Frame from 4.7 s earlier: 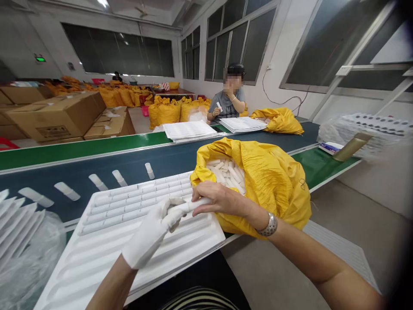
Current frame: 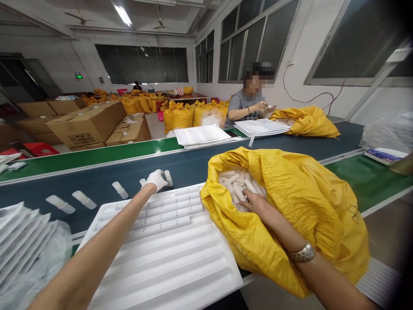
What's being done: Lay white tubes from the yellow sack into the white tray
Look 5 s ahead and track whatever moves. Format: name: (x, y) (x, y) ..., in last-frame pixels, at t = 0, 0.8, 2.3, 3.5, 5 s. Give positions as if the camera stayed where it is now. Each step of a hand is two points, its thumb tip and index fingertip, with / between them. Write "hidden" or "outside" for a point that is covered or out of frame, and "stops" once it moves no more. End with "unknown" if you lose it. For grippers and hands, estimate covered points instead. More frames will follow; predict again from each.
white tube casing: (168, 178) (129, 186) stops
white tube casing: hidden (180, 190) outside (142, 184) (142, 184)
white inner tube: hidden (252, 200) (227, 305) hidden hidden
left hand: (172, 178)/(169, 176) (186, 190)/(182, 189) outside/(210, 300) (170, 172)/(166, 168) (188, 263)/(187, 276)
right hand: (241, 202)/(242, 201) (243, 201)/(242, 194) outside/(230, 303) (240, 205)/(237, 201) (224, 253)/(218, 236)

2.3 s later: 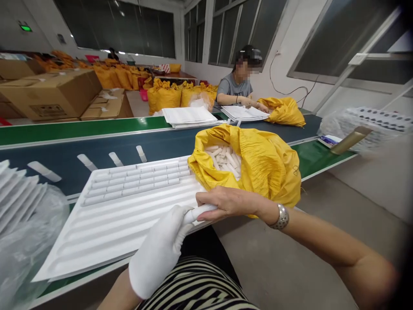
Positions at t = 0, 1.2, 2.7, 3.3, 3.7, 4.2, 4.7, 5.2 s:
white tube casing: (190, 216) (135, 146) stops
white tube casing: hidden hidden (177, 190) (182, 207) (184, 212) (160, 144) (156, 149) (156, 149)
white inner tube: hidden hidden (200, 176) (197, 195) (194, 200) hidden hidden hidden
left hand: (189, 220)/(195, 211) (160, 142)/(156, 139) (181, 186)/(179, 199) (179, 208)/(189, 199) (180, 215)/(186, 204) (170, 142)/(167, 143) (167, 144)/(163, 142) (183, 161)/(179, 164)
right hand: (198, 221)/(208, 211) (220, 172)/(218, 169) (205, 180)/(202, 171) (194, 203)/(196, 197) (184, 208)/(191, 204) (220, 158)/(221, 159) (214, 169)/(213, 161) (220, 162)/(220, 160)

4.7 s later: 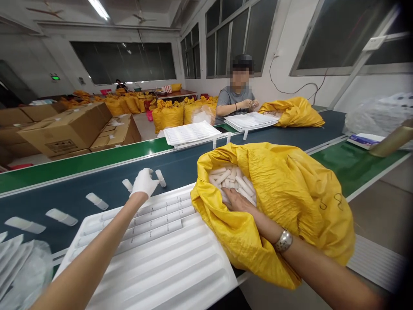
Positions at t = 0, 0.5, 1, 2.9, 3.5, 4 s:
white tube casing: hidden (183, 195) (174, 234) (160, 177) (152, 180) (152, 180)
white tube casing: hidden hidden hidden hidden (171, 202) (152, 269)
white inner tube: hidden (235, 191) (240, 215) hidden hidden hidden
white inner tube: hidden hidden hidden hidden (235, 184) (199, 232)
left hand: (166, 176)/(162, 173) (186, 195)/(182, 198) (178, 226)/(185, 228) (163, 175)/(159, 173) (178, 198)/(174, 200) (176, 249)/(183, 241)
right hand: (224, 203)/(222, 192) (230, 194)/(230, 191) (226, 229)/(235, 206) (231, 200)/(230, 201) (230, 197)/(230, 185) (208, 239)/(203, 226)

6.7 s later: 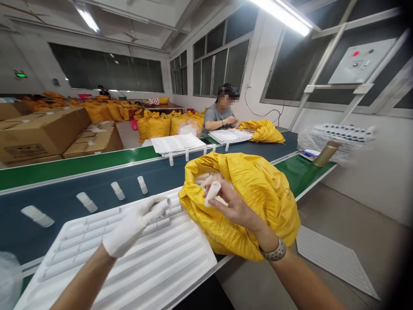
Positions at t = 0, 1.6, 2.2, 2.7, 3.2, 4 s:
white tube casing: (161, 206) (150, 180) (112, 192) stops
white tube casing: hidden hidden hidden (167, 206) (170, 223) (178, 235)
white inner tube: hidden hidden hidden hidden (218, 201) (189, 229)
left hand: (166, 203)/(166, 207) (160, 172)/(157, 175) (159, 191)/(159, 189) (179, 200)/(175, 199) (182, 223)/(178, 215) (177, 245)/(183, 234)
right hand: (209, 202)/(204, 188) (215, 200)/(215, 199) unknown

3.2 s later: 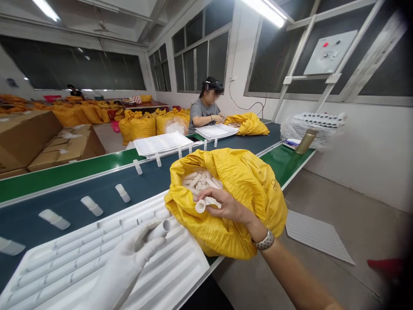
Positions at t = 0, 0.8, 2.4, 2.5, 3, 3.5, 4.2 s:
white tube casing: (159, 230) (168, 242) (131, 193) (87, 209) stops
white tube casing: hidden hidden hidden hidden (160, 208) (159, 249) (171, 272)
white inner tube: (205, 203) (170, 243) hidden hidden hidden hidden hidden
white inner tube: hidden hidden hidden (201, 197) (206, 193) (173, 251) (161, 287)
left hand: (165, 234)/(163, 223) (158, 263)/(167, 246) (136, 198)/(135, 194) (150, 211)/(151, 208) (162, 211)/(159, 213) (155, 266)/(162, 255) (152, 304)/(160, 288)
right hand: (203, 210)/(200, 201) (174, 261)/(172, 227) unknown

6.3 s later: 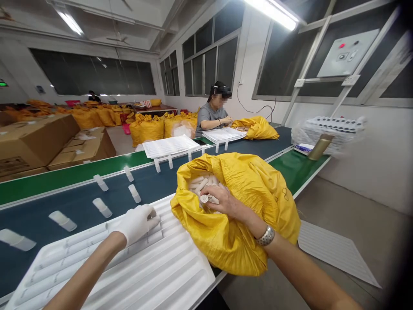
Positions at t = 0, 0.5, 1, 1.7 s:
white tube casing: (152, 217) (153, 234) (153, 278) outside
white inner tube: (208, 199) (181, 222) (178, 261) hidden
left hand: (157, 221)/(154, 222) (164, 231)/(164, 237) (163, 277)/(171, 267) outside/(179, 308)
right hand: (204, 203)/(201, 197) (188, 228)/(182, 218) (177, 283)/(174, 265) outside

